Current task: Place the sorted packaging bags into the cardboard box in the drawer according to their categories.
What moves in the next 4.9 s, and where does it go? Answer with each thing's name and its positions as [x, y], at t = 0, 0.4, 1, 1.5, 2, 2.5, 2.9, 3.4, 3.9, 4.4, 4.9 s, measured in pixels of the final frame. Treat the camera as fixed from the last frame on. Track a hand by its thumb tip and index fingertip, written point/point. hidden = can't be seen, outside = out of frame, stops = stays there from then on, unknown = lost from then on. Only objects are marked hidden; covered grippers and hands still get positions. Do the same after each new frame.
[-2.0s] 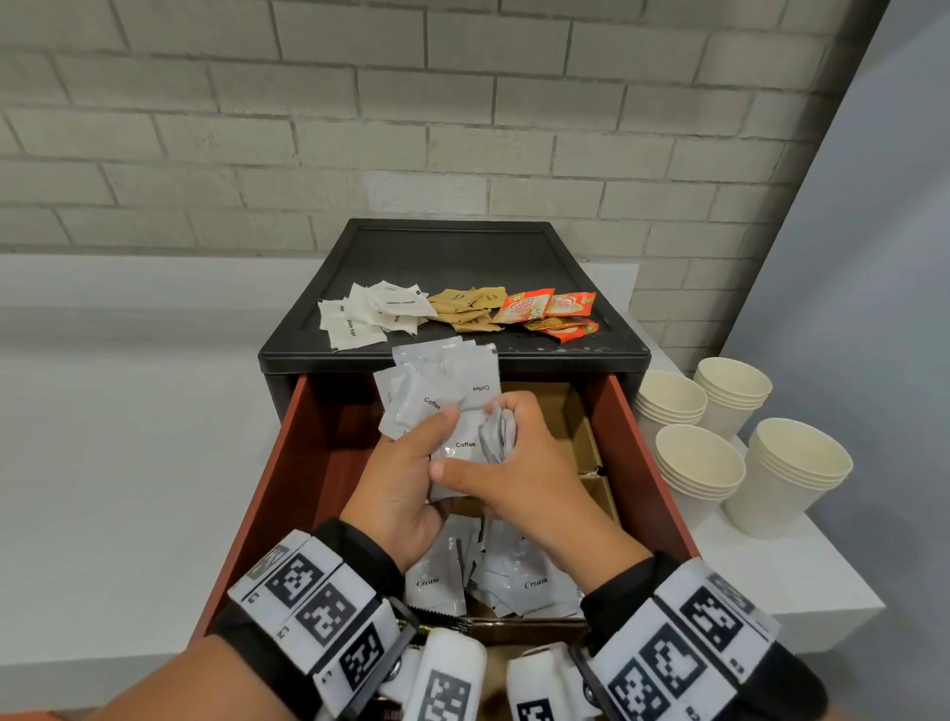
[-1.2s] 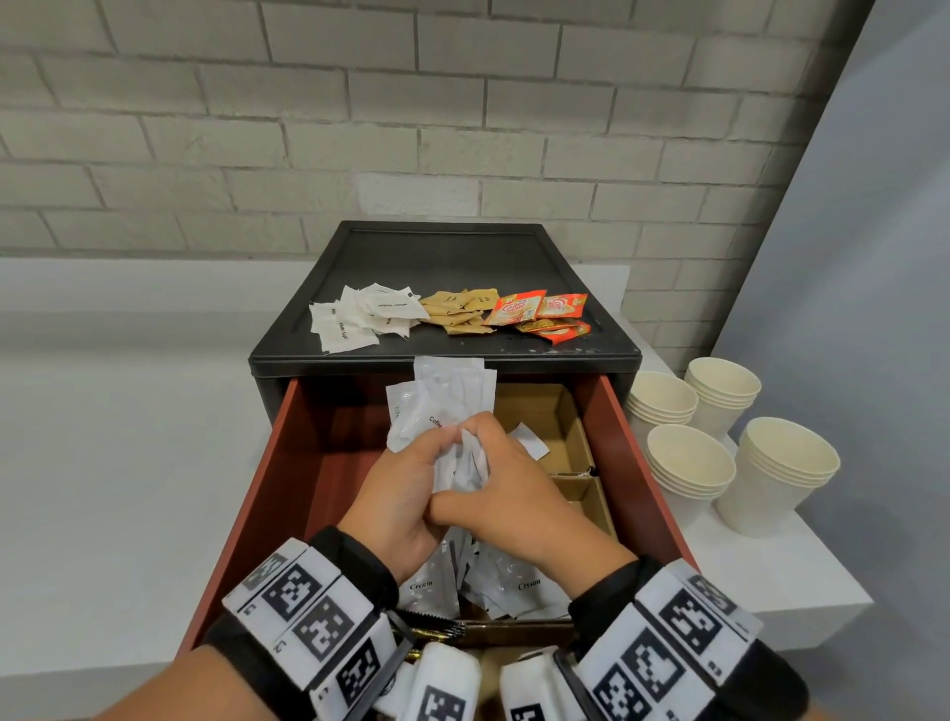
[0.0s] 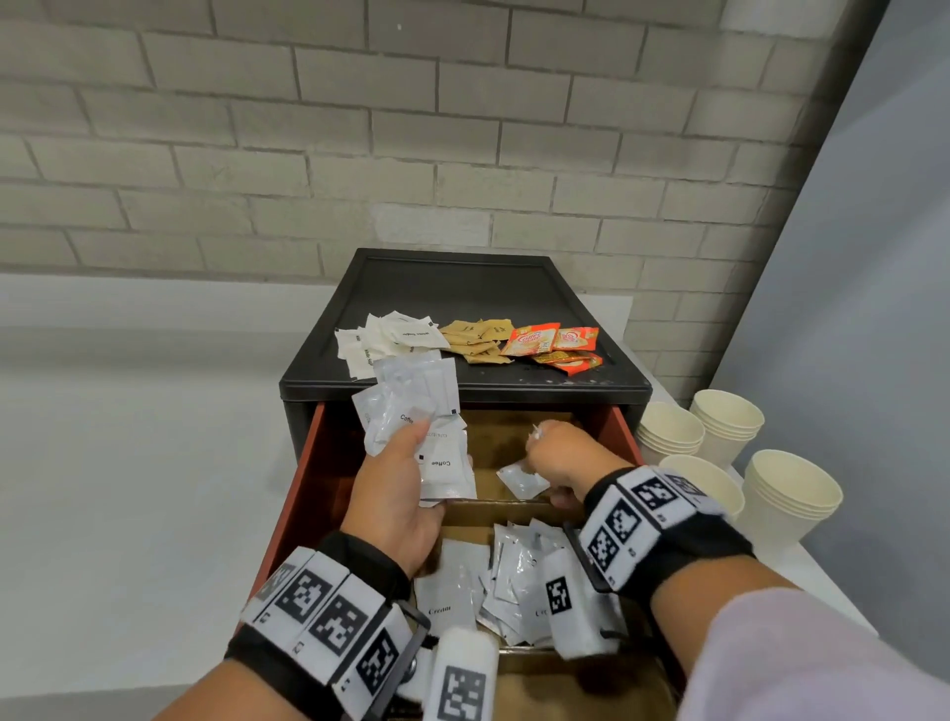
bunch of white coffee sachets: [417, 415] [415, 412] [429, 422] [440, 424] [479, 478] [448, 466] [412, 440] [453, 462] [437, 454] [424, 431] [448, 440]
bunch of white coffee sachets: hidden hidden [499, 444] [522, 444] [534, 432] [537, 441] [514, 452] [527, 427] [527, 436] [538, 427] [513, 440]
left hand: [433, 414]/[433, 403] [431, 409]/[432, 396] [446, 428]/[457, 415] [458, 427]/[475, 419] [508, 452]/[529, 447] [461, 439]/[466, 427] [435, 426]/[421, 400] [474, 437]/[490, 440] [472, 449]/[478, 437] [453, 428]/[449, 408] [487, 451]/[492, 439]
right hand: [528, 458]/[526, 452] [508, 471]/[529, 470] [483, 463]/[472, 438] [488, 460]/[481, 418] [498, 445]/[495, 426] [496, 437]/[502, 431] [478, 473]/[471, 442] [495, 452]/[492, 418] [485, 455]/[477, 411] [551, 374]/[528, 380] [468, 448]/[471, 423]

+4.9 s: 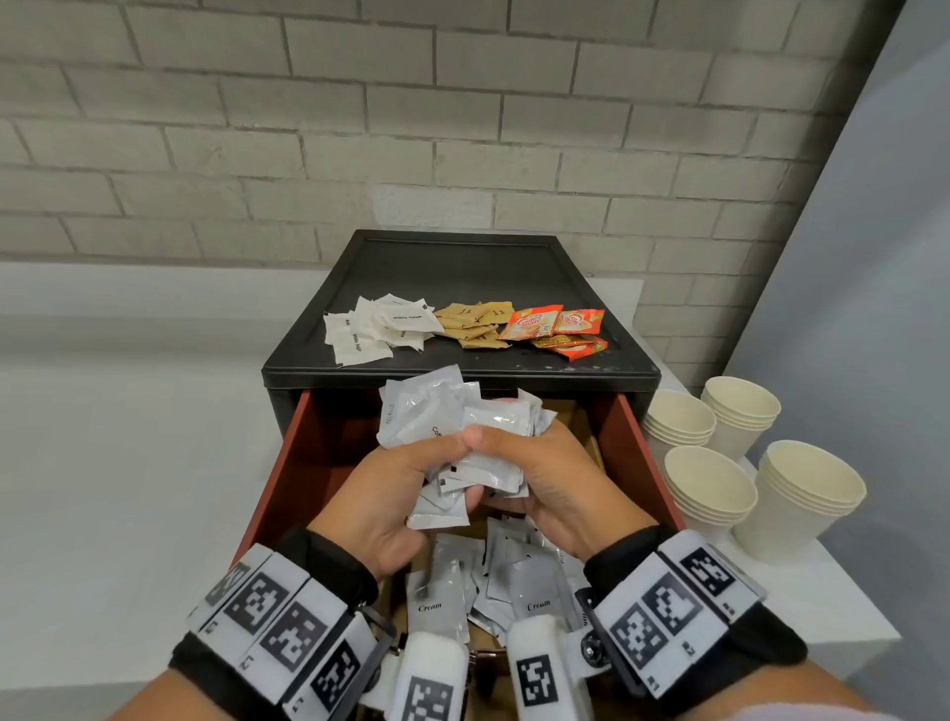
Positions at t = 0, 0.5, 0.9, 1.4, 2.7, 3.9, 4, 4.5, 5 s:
bunch of white coffee sachets: [438, 431] [431, 430] [460, 433] [468, 451] [481, 443] [439, 444] [437, 442] [442, 443] [449, 441]
bunch of white coffee sachets: [508, 431] [526, 430] hidden hidden hidden [526, 428] [534, 434] [509, 445] [520, 449]
left hand: [478, 443]/[486, 429] [460, 455]/[463, 421] [462, 461]/[485, 421] [507, 438]/[528, 433] [470, 460]/[506, 424] [461, 429]/[472, 430] [457, 432]/[460, 428] [465, 444]/[476, 431] [469, 435]/[485, 436]
right hand: [458, 440]/[465, 412] [491, 437]/[495, 404] [441, 444]/[450, 417] [466, 449]/[461, 425] [469, 416]/[458, 425] [499, 438]/[504, 402] [511, 432]/[529, 396] [484, 472]/[486, 428] [469, 449]/[462, 434]

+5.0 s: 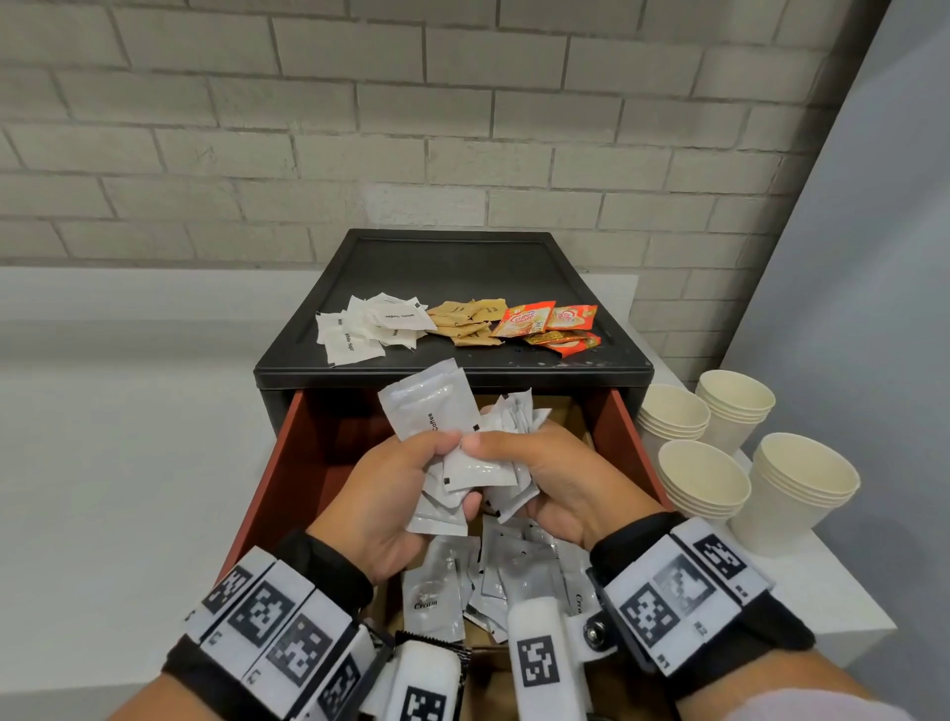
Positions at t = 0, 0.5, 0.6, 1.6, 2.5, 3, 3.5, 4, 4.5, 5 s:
bunch of white coffee sachets: [441, 439] [439, 447] [449, 455] [452, 468] [424, 457] [409, 441] [412, 438] [428, 447] [406, 437] [400, 433]
bunch of white coffee sachets: [512, 446] [541, 418] [556, 403] [532, 413] [518, 427] [514, 436] [523, 421] [512, 454] [528, 424] [533, 415]
left hand: [461, 433]/[477, 433] [458, 441]/[464, 440] [471, 454]/[480, 455] [476, 470]/[485, 463] [458, 446]/[468, 420] [443, 435]/[451, 427] [442, 436]/[456, 440] [462, 451]/[468, 442] [432, 411]/[448, 419] [438, 420]/[436, 409]
right hand: [461, 447]/[455, 431] [506, 428]/[527, 382] [522, 412]/[545, 359] [485, 436]/[490, 373] [492, 447]/[480, 401] [494, 450]/[480, 420] [501, 428]/[496, 395] [468, 453]/[455, 433] [500, 430]/[492, 399] [506, 409]/[502, 386]

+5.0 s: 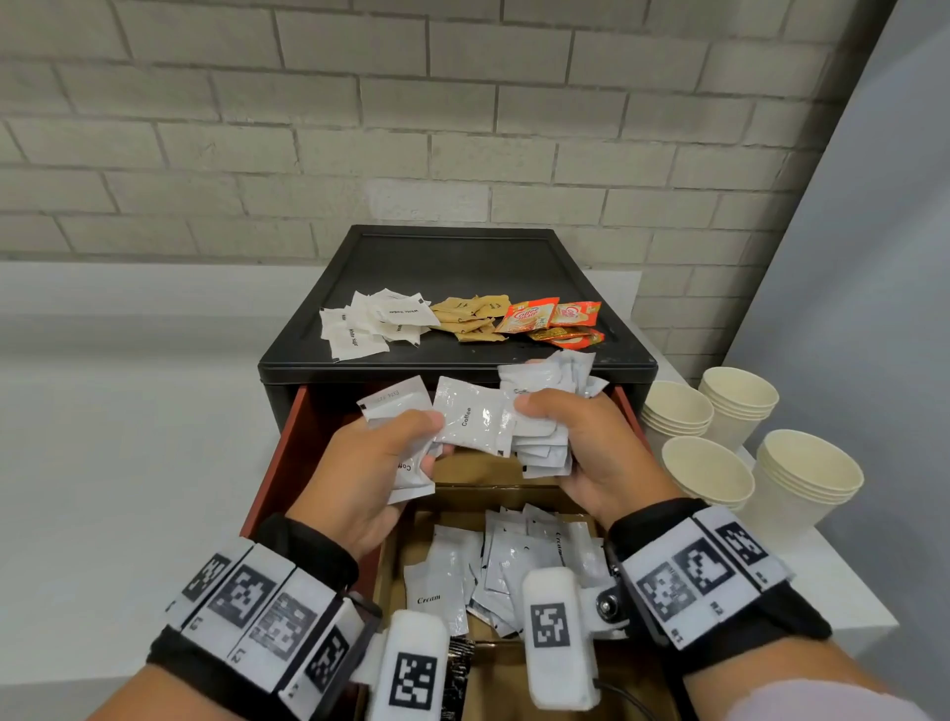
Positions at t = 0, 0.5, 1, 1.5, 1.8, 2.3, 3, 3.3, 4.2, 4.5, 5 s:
bunch of white coffee sachets: [404, 428] [427, 446] [426, 446] [437, 459] [404, 436] [396, 423] [420, 418] [439, 458] [460, 473] [458, 474] [440, 437]
bunch of white coffee sachets: [537, 410] [518, 461] [510, 470] [520, 447] [505, 457] [519, 433] [506, 451] [521, 431] [509, 423] [516, 420] [541, 413]
left hand: [442, 416]/[440, 405] [462, 451]/[455, 465] [457, 444]/[458, 447] [429, 429]/[438, 426] [393, 413]/[407, 414] [376, 409]/[387, 403] [417, 408]/[421, 409] [467, 466]/[471, 455] [479, 441]/[491, 452] [466, 446]/[483, 457] [451, 438]/[383, 361]
right hand: [510, 405]/[506, 381] [479, 445]/[464, 448] [480, 477]/[458, 443] [496, 452]/[493, 407] [485, 480]/[446, 417] [499, 449]/[476, 415] [486, 479]/[459, 433] [499, 447]/[474, 395] [454, 433]/[466, 393] [489, 432]/[490, 386] [515, 408]/[528, 374]

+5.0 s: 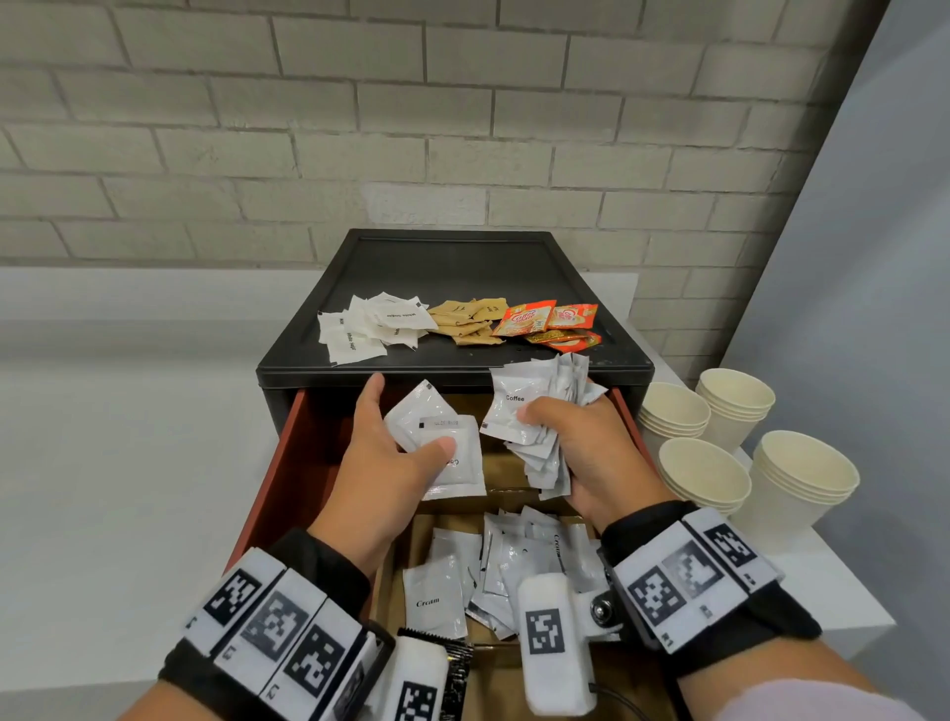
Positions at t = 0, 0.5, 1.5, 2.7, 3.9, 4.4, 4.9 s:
bunch of white coffee sachets: [438, 440] [423, 425] [442, 418] [426, 418] [502, 440] [491, 440] [469, 454]
left hand: [449, 441]/[381, 365] [433, 428]/[410, 386] [448, 411]/[454, 395] [409, 391]/[419, 398] [474, 450]/[473, 448] [468, 458]/[468, 431] [443, 411]/[415, 352]
right hand: [512, 411]/[526, 377] [507, 425]/[515, 387] [496, 442]/[481, 406] [504, 426]/[490, 396] [483, 446]/[477, 408] [457, 427]/[449, 411] [456, 468]/[433, 440]

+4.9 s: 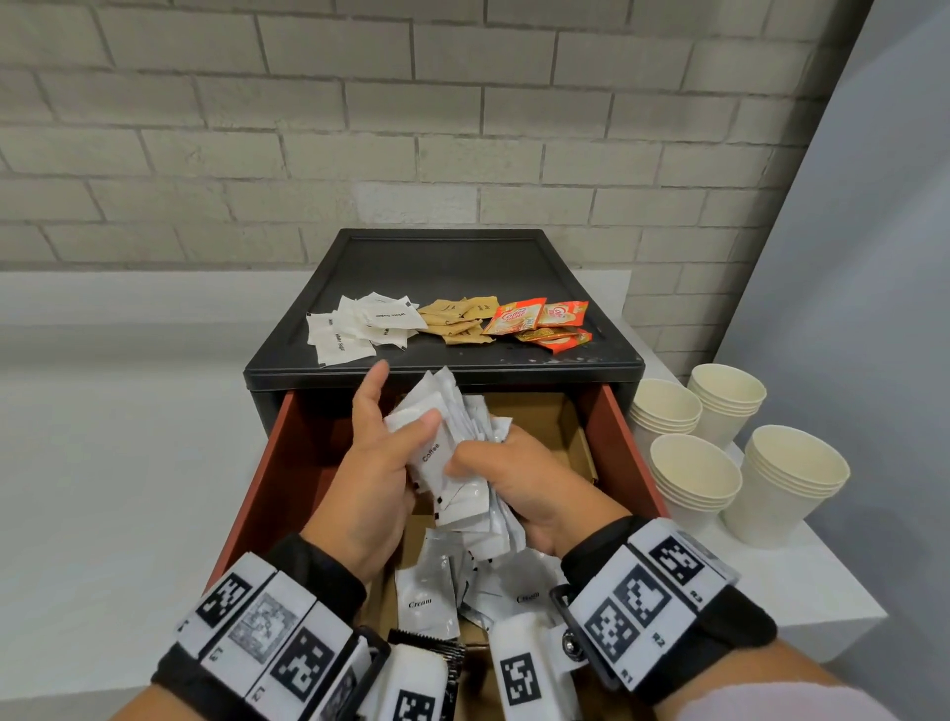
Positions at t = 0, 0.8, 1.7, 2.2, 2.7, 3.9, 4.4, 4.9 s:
bunch of white coffee sachets: [459, 453] [464, 466] [452, 494] [452, 501] [408, 469] [455, 479] [448, 490] [406, 467]
left hand: [432, 411]/[403, 353] [430, 397]/[485, 392] [447, 431]/[489, 448] [472, 417]/[511, 455] [405, 408]/[431, 402] [444, 442]/[475, 433] [447, 455]/[466, 446] [389, 438]/[412, 437]
right hand: [445, 468]/[422, 440] [447, 468]/[424, 432] [447, 419]/[443, 449] [460, 404]/[430, 408] [410, 443]/[444, 339] [492, 459]/[452, 385] [498, 510]/[468, 396] [485, 581]/[453, 582]

